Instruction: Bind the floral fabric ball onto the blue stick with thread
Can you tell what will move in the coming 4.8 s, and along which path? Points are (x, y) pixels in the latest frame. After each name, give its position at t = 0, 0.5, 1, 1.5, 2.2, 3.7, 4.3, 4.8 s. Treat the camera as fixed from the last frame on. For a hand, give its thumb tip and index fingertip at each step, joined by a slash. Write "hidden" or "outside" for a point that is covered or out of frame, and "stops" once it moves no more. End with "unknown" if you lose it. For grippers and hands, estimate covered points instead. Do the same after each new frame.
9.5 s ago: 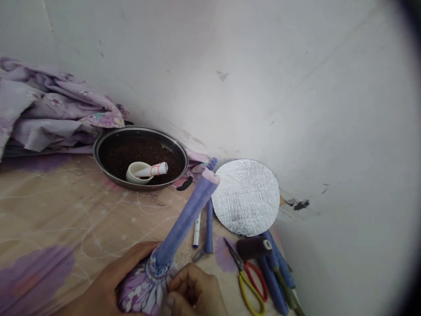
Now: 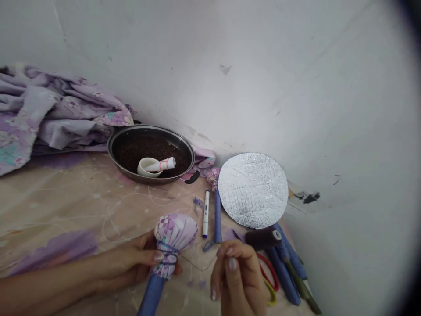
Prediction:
left hand: (160, 261)/(177, 238) (167, 261)/(181, 238) (169, 263)/(179, 239) (162, 269)/(173, 246) (166, 271)/(182, 239) (169, 271)/(185, 238) stops

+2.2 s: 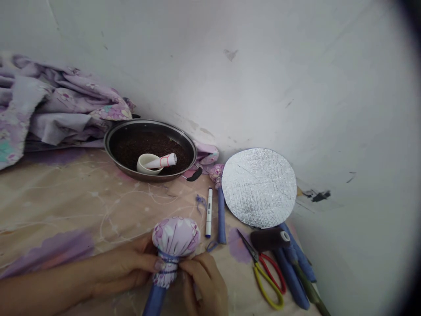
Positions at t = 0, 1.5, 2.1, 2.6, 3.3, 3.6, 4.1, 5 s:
left hand: (166, 275)/(184, 239) (170, 276)/(187, 238) (172, 275)/(188, 240) (171, 274)/(187, 241) (170, 269)/(182, 244) (167, 265)/(182, 244) (165, 265)/(183, 239) (167, 266)/(179, 220)

